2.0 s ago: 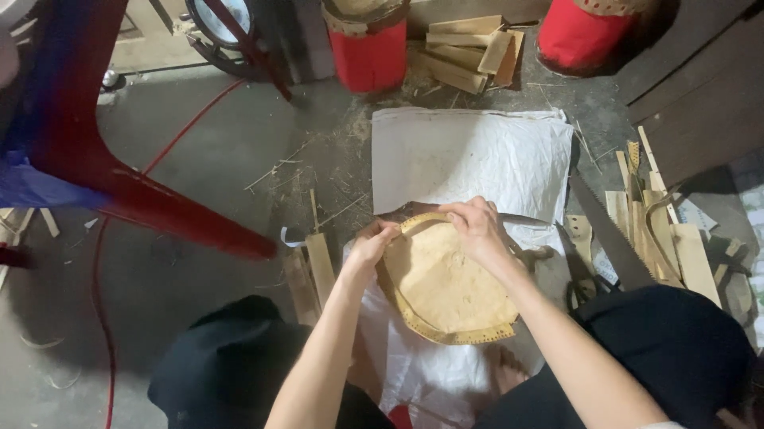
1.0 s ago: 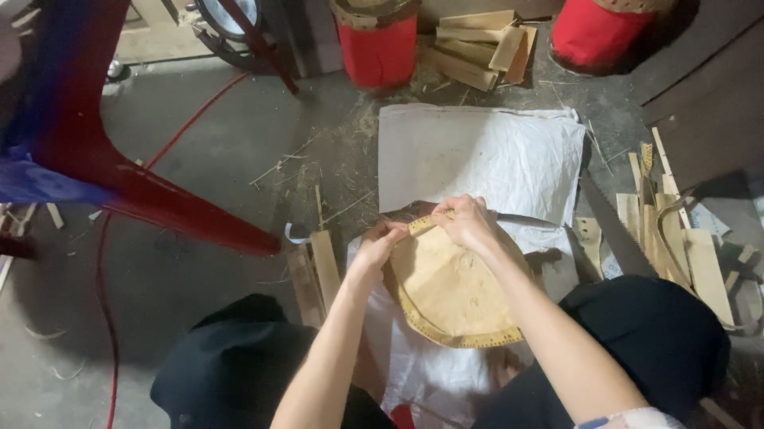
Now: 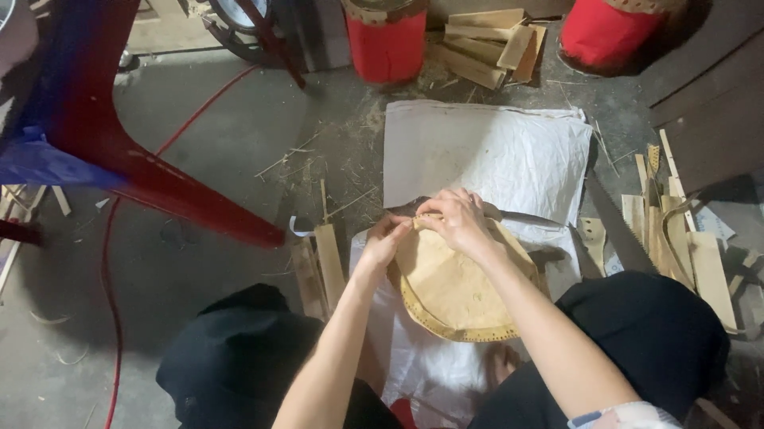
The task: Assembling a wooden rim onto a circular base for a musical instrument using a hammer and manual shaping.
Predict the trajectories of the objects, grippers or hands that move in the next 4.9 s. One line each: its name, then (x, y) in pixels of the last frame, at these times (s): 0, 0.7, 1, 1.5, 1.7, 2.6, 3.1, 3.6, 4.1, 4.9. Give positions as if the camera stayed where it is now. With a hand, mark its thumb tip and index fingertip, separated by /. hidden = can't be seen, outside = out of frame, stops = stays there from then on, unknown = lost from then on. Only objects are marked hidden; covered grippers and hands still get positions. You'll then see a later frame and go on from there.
perforated tan rim strip: (415, 223) (399, 229) (399, 229) (401, 230) (402, 230) (402, 232) (401, 232) (404, 214) (406, 233) (406, 236)
left hand: (412, 223)/(409, 219) (392, 219)/(402, 216) (392, 230)/(386, 229) (392, 238)/(385, 235) (395, 237)/(381, 236) (391, 238)/(389, 235) (386, 236)/(388, 236) (395, 252)/(384, 244) (399, 258)/(388, 250) (400, 256)/(387, 239)
right hand: (422, 220)/(420, 215) (418, 223)/(418, 212) (419, 226)/(418, 214) (421, 221)/(416, 209) (422, 220)/(417, 208) (425, 226)/(423, 212) (426, 225)/(423, 212) (435, 211)/(432, 200) (438, 232)/(435, 221) (436, 232)/(430, 221)

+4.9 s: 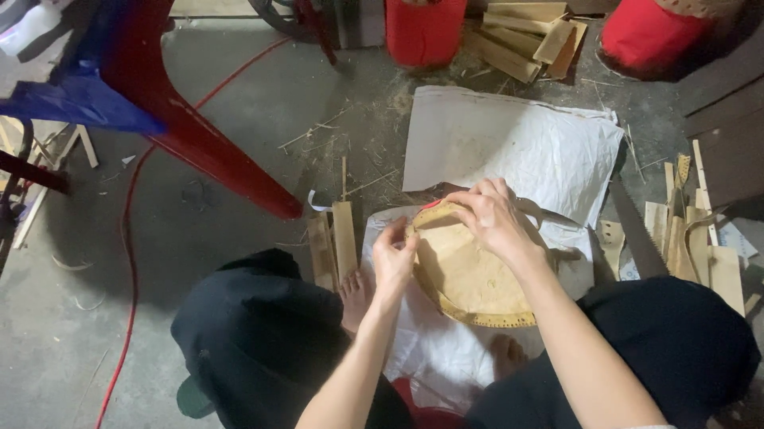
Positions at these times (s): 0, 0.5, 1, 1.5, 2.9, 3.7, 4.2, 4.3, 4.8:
left hand: (418, 235)/(406, 217) (404, 220)/(405, 207) (412, 214)/(406, 211) (420, 210)/(415, 209) (381, 213)/(403, 209) (392, 224)/(395, 219) (394, 228)/(394, 221) (396, 223)/(394, 216) (410, 216)/(406, 211)
right hand: (456, 214)/(451, 203) (450, 205)/(443, 194) (445, 204)/(439, 197) (443, 207)/(437, 197) (429, 212)/(425, 200) stops

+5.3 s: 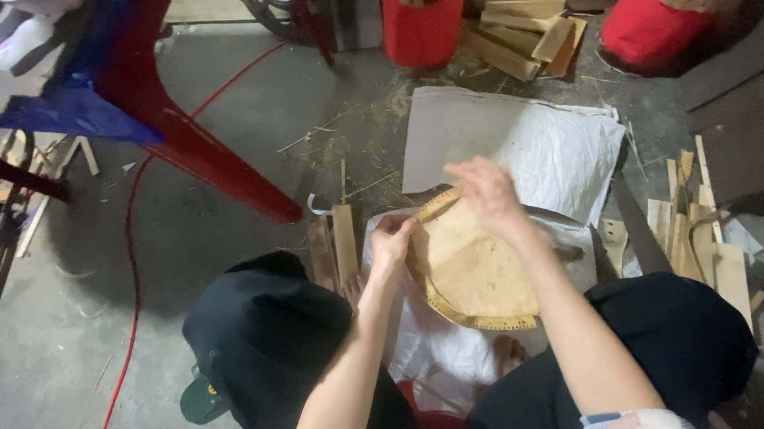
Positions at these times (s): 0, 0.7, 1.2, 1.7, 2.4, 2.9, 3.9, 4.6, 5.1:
perforated tan rim strip: (424, 213) (443, 200) (442, 199) (443, 199) (445, 202) (446, 203) (430, 209) stops
left hand: (415, 220)/(407, 218) (415, 224)/(430, 198) (418, 216)/(435, 200) (436, 209)/(432, 201) (437, 211)/(431, 203) (438, 213)/(433, 205) (410, 220)/(411, 214) (399, 211)/(395, 211) (409, 217)/(404, 218)
right hand: (459, 184)/(441, 171) (477, 186)/(476, 173) (453, 199)/(457, 195) (450, 198)/(466, 190) (471, 199)/(474, 193) (470, 195)/(472, 194) (463, 198)/(466, 196) stops

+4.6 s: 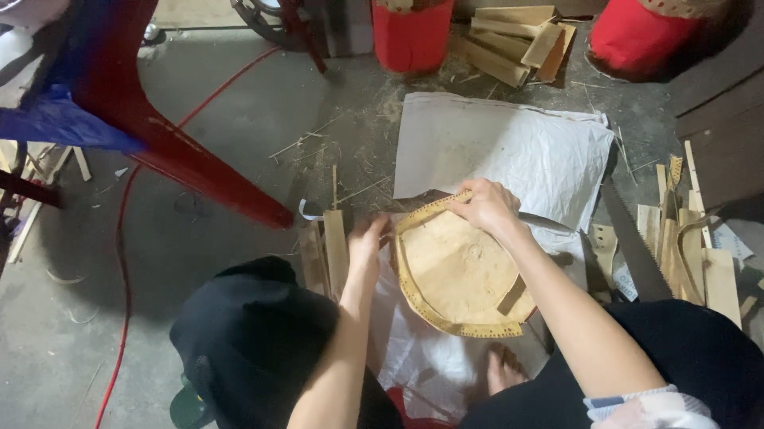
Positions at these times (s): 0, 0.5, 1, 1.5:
left hand: (387, 217)/(383, 217) (397, 223)/(393, 224) (397, 225)/(394, 226) (399, 225)/(408, 216)
right hand: (447, 203)/(454, 202) (447, 205)/(455, 202) (448, 200)/(453, 198) (444, 206)/(432, 205)

